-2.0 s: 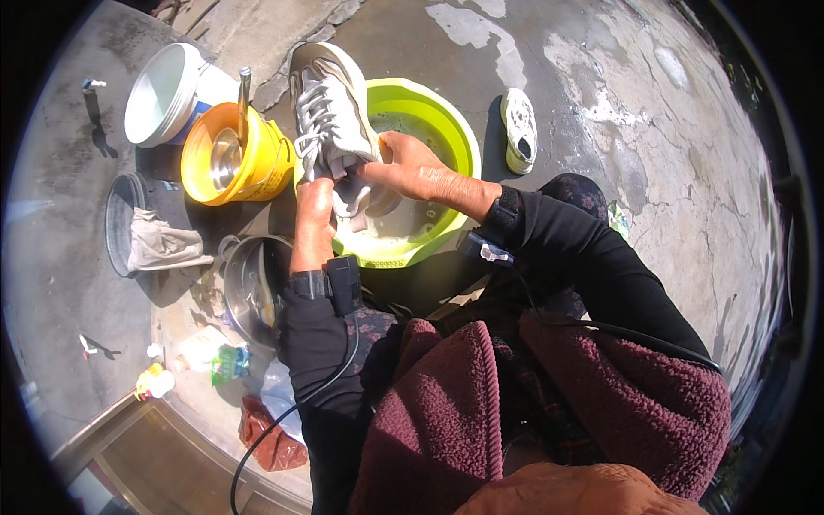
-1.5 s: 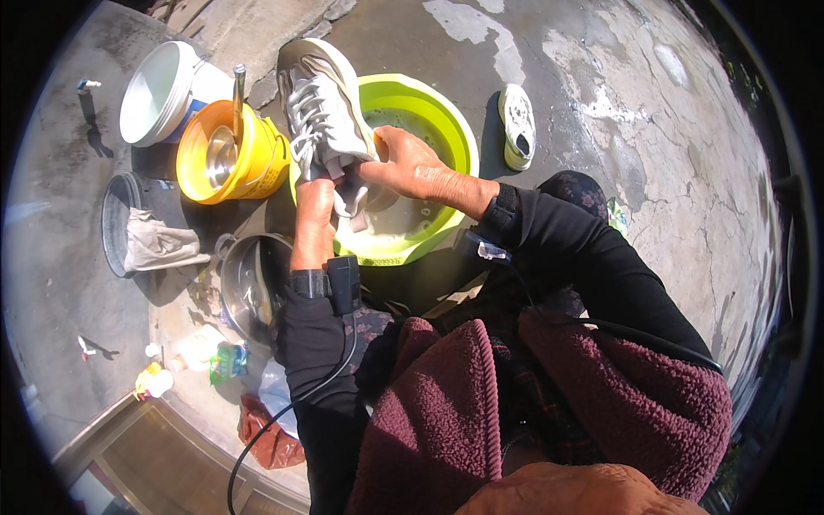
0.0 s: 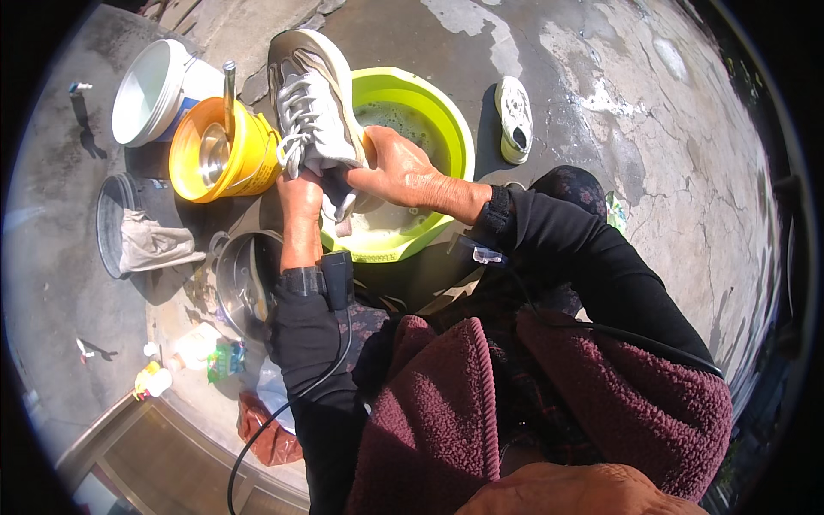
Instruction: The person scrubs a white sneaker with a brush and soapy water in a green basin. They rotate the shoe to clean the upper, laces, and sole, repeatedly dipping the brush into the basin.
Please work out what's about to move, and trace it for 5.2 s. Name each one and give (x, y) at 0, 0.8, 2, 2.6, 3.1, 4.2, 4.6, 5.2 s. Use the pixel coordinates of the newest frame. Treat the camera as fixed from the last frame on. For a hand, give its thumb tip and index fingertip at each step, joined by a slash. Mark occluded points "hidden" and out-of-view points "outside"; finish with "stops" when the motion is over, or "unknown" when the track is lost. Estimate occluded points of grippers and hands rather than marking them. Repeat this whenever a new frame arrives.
white and brown sneaker: (319, 116) (317, 115) (273, 130) (274, 125) (263, 113) (308, 125) (277, 122) (259, 122)
left hand: (314, 141)/(307, 133) (310, 141)/(306, 131) (264, 159)/(286, 135) (278, 152)/(282, 123) (243, 155)/(271, 130) (272, 165)/(302, 145) (237, 166)/(271, 139) (246, 168)/(270, 146)
right hand: (352, 176)/(367, 155) (352, 168)/(368, 151) (335, 178)/(336, 145) (330, 151)/(337, 89) (335, 212)/(328, 199) (333, 210)/(331, 198) (335, 171)/(332, 183) (335, 205)/(316, 198)

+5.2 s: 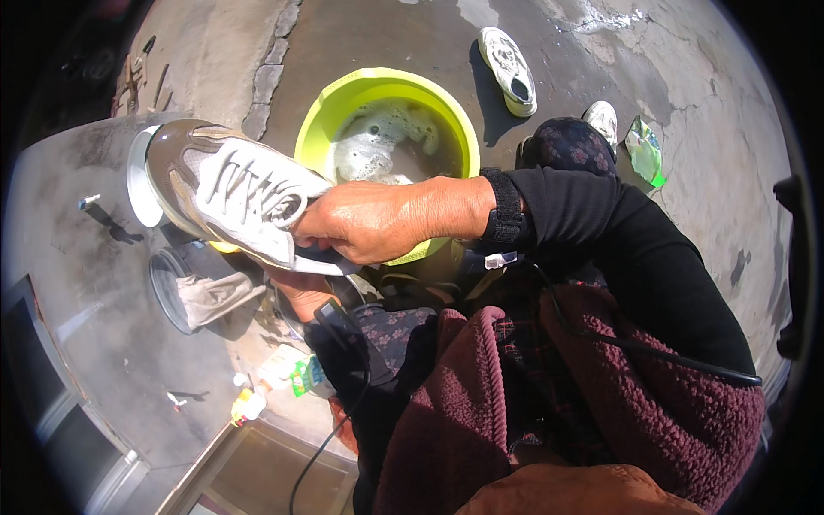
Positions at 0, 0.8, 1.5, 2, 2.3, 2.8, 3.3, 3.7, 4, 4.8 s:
white and brown sneaker: (242, 196) (239, 196) (270, 174) (248, 189) (241, 192) (213, 236) (255, 173) (255, 173) (257, 175) (226, 206)
left hand: (251, 234)/(269, 200) (255, 237)/(271, 200) (262, 232)/(280, 195) (234, 234)/(255, 188) (233, 236)/(250, 193) (242, 254)/(259, 211) (256, 232)/(269, 190) (261, 246)/(268, 196) (265, 247)/(268, 197) (228, 265)/(240, 216)
right hand: (328, 248)/(312, 245) (327, 263)/(309, 252) (340, 258)/(329, 247) (325, 196)/(297, 194) (314, 175)/(298, 176) (312, 257)/(300, 201) (313, 234)/(305, 205) (319, 231)/(309, 210) (319, 231)/(306, 212) (331, 243)/(317, 234)

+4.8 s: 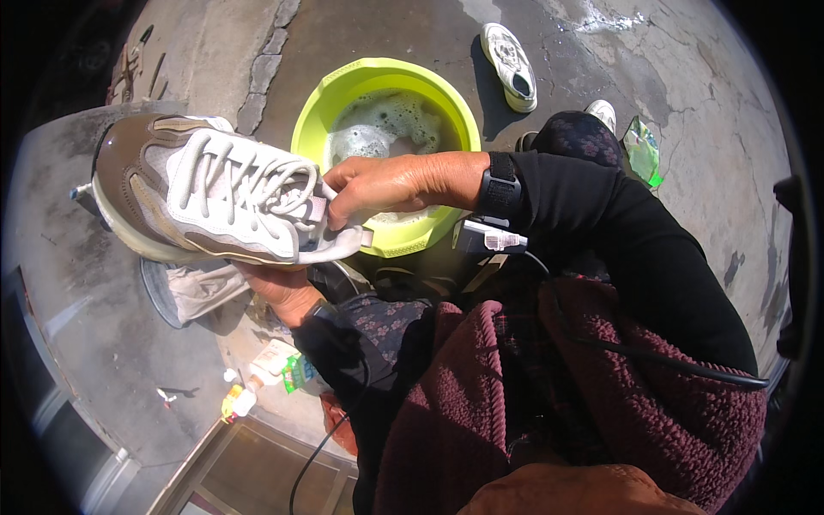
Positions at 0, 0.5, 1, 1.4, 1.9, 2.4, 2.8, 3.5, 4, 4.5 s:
white and brown sneaker: (221, 191) (212, 213) (265, 155) (278, 151) (280, 149) (232, 178) (195, 240) (307, 148) (374, 151) hidden
left hand: (222, 252)/(235, 203) (219, 266)/(219, 221) (274, 235)/(269, 190) (283, 230)/(273, 182) (293, 222)/(273, 176) (244, 244)/(246, 208) (207, 280)/(208, 233) (314, 167)/(291, 168) (391, 163)/(344, 163) (422, 167)/(386, 141)
right hand: (331, 230)/(315, 221) (322, 236)/(307, 225) (330, 233)/(317, 203) (330, 229)/(324, 215) (316, 211)/(312, 191) (335, 227)/(323, 217) (332, 200)/(312, 195) (346, 81)/(349, 62) (414, 14)/(398, 11) (391, 39)/(379, 43)

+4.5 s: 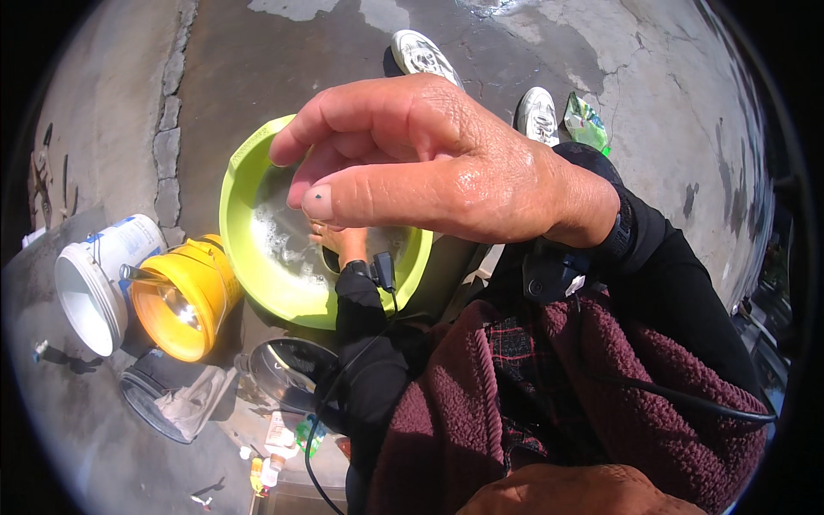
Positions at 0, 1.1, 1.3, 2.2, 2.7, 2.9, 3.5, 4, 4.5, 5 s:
white and brown sneaker: hidden (257, 268) (279, 286) (293, 296) (294, 287) (293, 290) (241, 307) (232, 318) (219, 358) (220, 371)
left hand: (362, 212)/(316, 196) (282, 282)/(225, 260) (304, 273)/(233, 250) (323, 298)/(251, 264) (328, 302)/(250, 265) (327, 309)/(255, 270) (239, 317)/(221, 290) (217, 326)/(207, 290) (199, 387)/(189, 348) (207, 403)/(201, 359)
right hand: (319, 205)/(293, 172) (268, 312)/(217, 192) (268, 329)/(187, 176) (238, 330)/(178, 182) (211, 293)/(186, 189) (191, 245)/(184, 207) (239, 278)/(237, 254) (308, 318)/(296, 295) (274, 196)/(274, 186) (343, 250)/(325, 245)

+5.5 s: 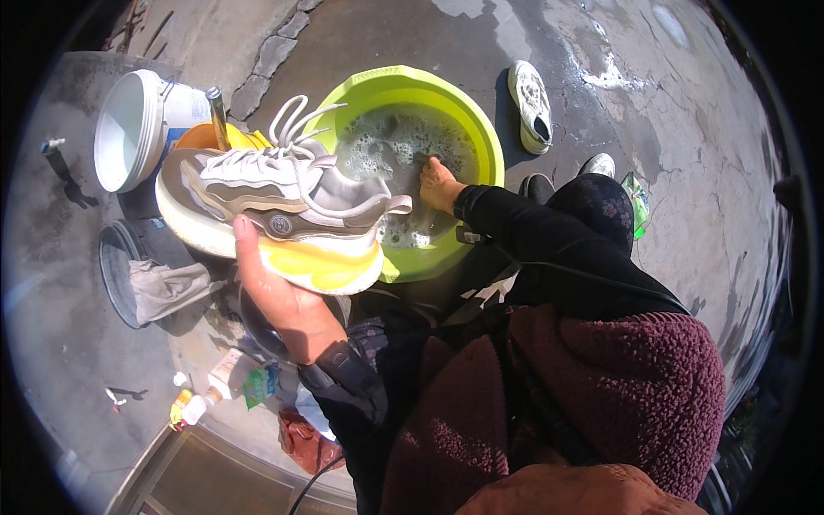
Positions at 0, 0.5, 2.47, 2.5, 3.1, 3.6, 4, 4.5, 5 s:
white and brown sneaker: (277, 212) (285, 194) (382, 172) (381, 172) (392, 174) (382, 177) (331, 215) (353, 210) (359, 228)
light blue scrub brush: (379, 160) (376, 143) (414, 95) (418, 89) (425, 112) (448, 61) (692, 121) (624, 233) (627, 224)
left hand: (235, 222)/(250, 187) (216, 223)/(239, 169) (331, 169)/(356, 152) (331, 168)/(355, 151) (345, 165)/(362, 153) (335, 164)/(347, 152) (279, 207)/(281, 184) (313, 190)/(305, 172) (315, 206)/(320, 196)
right hand: (430, 197)/(428, 188) (380, 157)/(389, 153) (425, 117)/(425, 120) (429, 114)/(430, 114) (449, 131)/(428, 99) (471, 96)/(450, 65) (692, 138)/(680, 110) (625, 244)/(617, 239) (627, 229)/(622, 225)

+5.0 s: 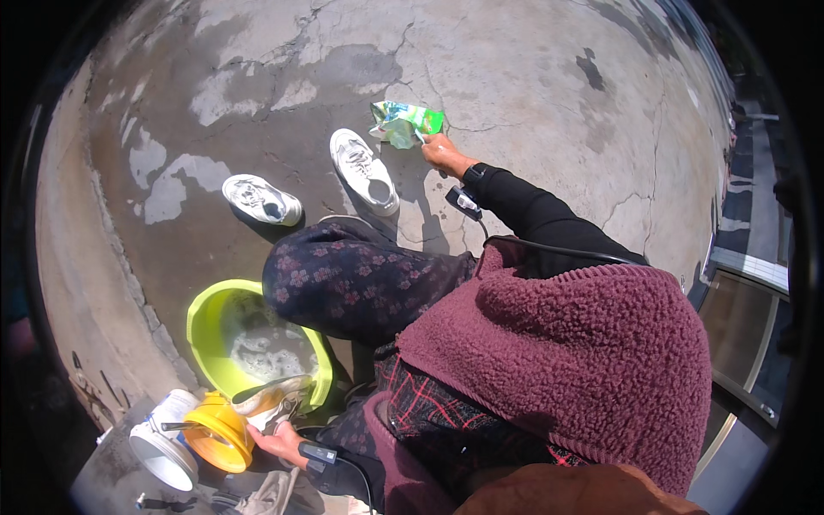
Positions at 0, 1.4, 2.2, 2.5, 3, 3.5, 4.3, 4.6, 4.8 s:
white and brown sneaker: (273, 402) (237, 402) (228, 420) (225, 401) (229, 406) (233, 395) (223, 401) (225, 408) (228, 408)
light blue scrub brush: (421, 138) (303, 188) (234, 419) (221, 415) (248, 407) (233, 400) (187, 365) (201, 380) (208, 385)
left hand: (241, 423)/(244, 410) (214, 435)/(208, 417) (221, 450)/(212, 427) (220, 433)/(213, 408) (218, 435)/(214, 409) (220, 426)/(219, 401) (219, 432)/(215, 406) (224, 423)/(221, 404) (233, 419)/(229, 404)
right hand: (420, 146)/(417, 145) (331, 190)/(300, 190) (257, 404)/(236, 417) (244, 402)/(220, 413) (269, 387)/(238, 402) (260, 387)/(233, 397) (197, 377)/(200, 365) (197, 397)/(231, 379) (198, 400)/(238, 384)

